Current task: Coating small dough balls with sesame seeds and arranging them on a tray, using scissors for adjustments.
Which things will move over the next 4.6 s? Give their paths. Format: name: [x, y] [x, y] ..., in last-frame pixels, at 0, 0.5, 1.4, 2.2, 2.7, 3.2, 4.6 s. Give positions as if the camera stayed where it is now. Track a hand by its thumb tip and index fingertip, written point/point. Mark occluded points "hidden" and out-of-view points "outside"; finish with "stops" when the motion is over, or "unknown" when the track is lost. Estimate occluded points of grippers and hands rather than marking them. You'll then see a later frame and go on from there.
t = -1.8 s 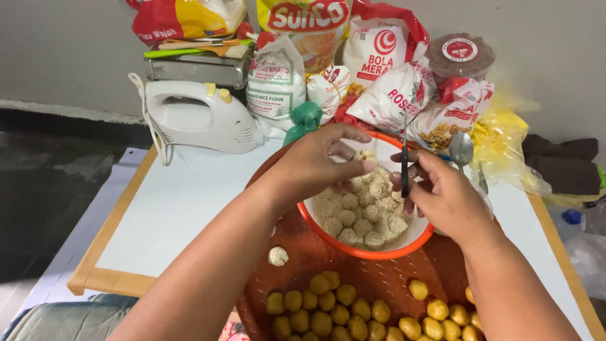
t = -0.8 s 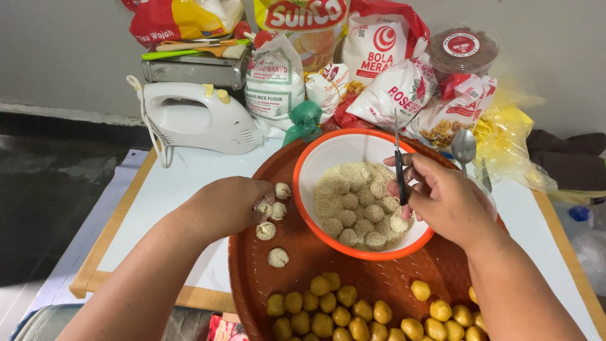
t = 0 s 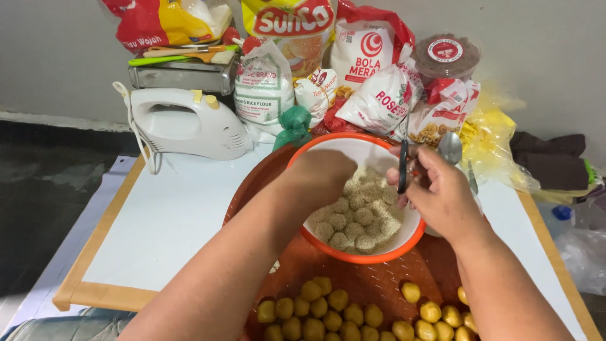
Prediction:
black and orange scissors: [403, 159] [398, 165] [396, 166] [398, 166] [396, 168] [391, 170] [402, 162]
left hand: [338, 180]/[344, 175] [329, 185]/[338, 180] [320, 200]/[323, 197] [327, 192]/[326, 184] [319, 194]/[326, 186] [325, 198]/[333, 191] [372, 165]/[374, 155]
right hand: [384, 176]/[388, 155] [383, 180]/[383, 157] [385, 181]/[383, 156] [386, 182]/[387, 158] [386, 187]/[388, 163] [376, 191]/[380, 167] [390, 179]/[390, 157]

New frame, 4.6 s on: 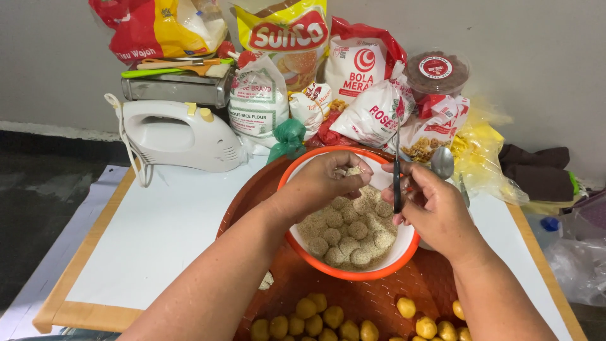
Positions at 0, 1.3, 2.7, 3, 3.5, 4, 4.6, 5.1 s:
black and orange scissors: [397, 177] [397, 179] [384, 204] [383, 205] [384, 203] [384, 205] [386, 206] [391, 200]
sesame-coated dough ball: [351, 172] [350, 168] [353, 150] [357, 154] [357, 155] [354, 152] [348, 144] [354, 147]
left hand: [366, 180]/[369, 170] [360, 168]/[364, 163] [354, 153]/[362, 133] [358, 160]/[367, 138] [358, 163]/[367, 140] [355, 158]/[361, 135] [346, 148]/[354, 124] [346, 152]/[353, 135]
right hand: [384, 194]/[384, 172] [382, 196]/[382, 173] [403, 220]/[368, 226] [399, 226]/[367, 225] [400, 221]/[371, 224] [389, 230]/[375, 225] [401, 227]/[375, 227] [411, 222]/[374, 222]

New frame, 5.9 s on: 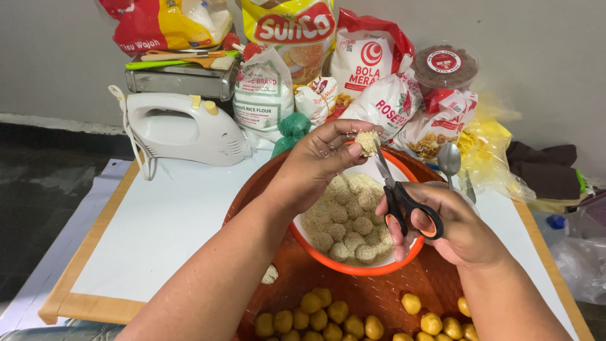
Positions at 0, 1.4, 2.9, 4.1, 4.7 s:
black and orange scissors: [397, 192] [398, 192] [395, 194] [416, 168] [413, 168]
sesame-coated dough ball: [367, 143] [354, 133] [366, 147] [354, 144] [359, 151]
left hand: [361, 150]/[368, 129] [343, 132]/[348, 117] [358, 149]/[366, 133] [342, 136]/[349, 136] [367, 166]/[371, 139]
right hand: [416, 217]/[381, 215] [415, 212]/[382, 213] [416, 214]/[378, 217] [415, 188]/[396, 177] [404, 186]/[396, 173]

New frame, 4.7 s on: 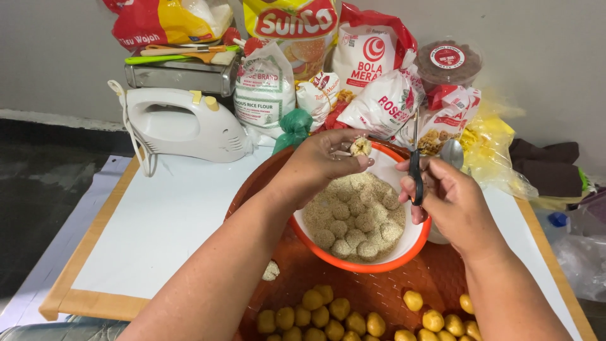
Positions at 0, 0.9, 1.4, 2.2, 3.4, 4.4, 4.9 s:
sesame-coated dough ball: [361, 148] [335, 177] [263, 234] [275, 245] [281, 248] stops
left hand: [370, 163]/[374, 135] [341, 195]/[343, 175] [261, 246]/[278, 226] [255, 244]/[287, 245] [346, 180]/[354, 183] [354, 186]/[378, 182] [350, 173]/[355, 169]
right hand: [407, 183]/[399, 170] [401, 188]/[396, 174] [407, 192]/[394, 169] [408, 191]/[395, 170] [395, 184]/[393, 171] stops

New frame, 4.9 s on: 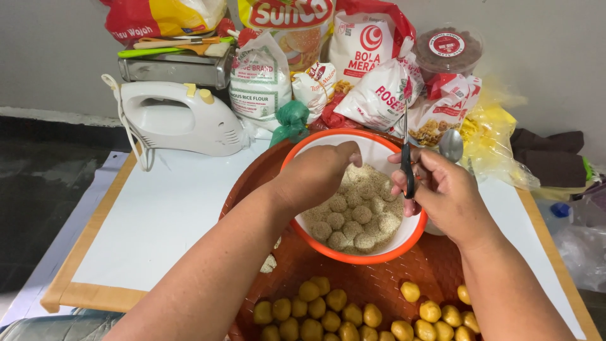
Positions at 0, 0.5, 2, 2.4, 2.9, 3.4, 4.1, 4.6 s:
sesame-coated dough ball: hidden [343, 171] hidden hidden [361, 162] [357, 155] [353, 149] [352, 149]
left hand: [346, 165]/[352, 161] [377, 164]/[349, 180] [345, 191]/[346, 185] [346, 210]/[340, 195] [357, 156]/[372, 151] [354, 143]/[371, 143] [364, 151]/[369, 145] [361, 154]/[367, 148]

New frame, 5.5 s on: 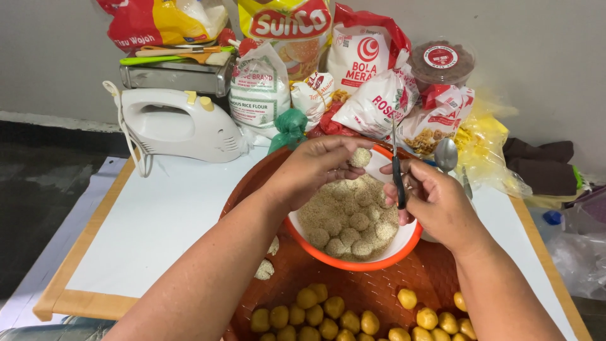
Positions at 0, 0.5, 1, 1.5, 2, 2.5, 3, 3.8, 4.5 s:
black and orange scissors: [396, 170] [395, 170] [393, 171] [393, 172] [394, 185] [386, 194] stops
sesame-coated dough ball: [360, 157] [360, 164] [361, 158] [361, 161] [349, 138] [358, 146] [358, 149] [355, 146] [350, 137]
left hand: [354, 149]/[367, 144] [361, 159]/[366, 150] [360, 157]/[368, 147] [360, 155]/[369, 149] [346, 140]/[353, 125] [354, 143]/[367, 127] [357, 145]/[371, 129] [350, 141]/[366, 125] [340, 138]/[352, 125]
right hand: [381, 190]/[380, 174] [381, 191]/[380, 174] [380, 192]/[378, 178] [379, 192]/[378, 178] [407, 198]/[378, 207] [401, 204]/[375, 218] [399, 206]/[378, 219] [389, 218]/[381, 220] [410, 213]/[378, 216]

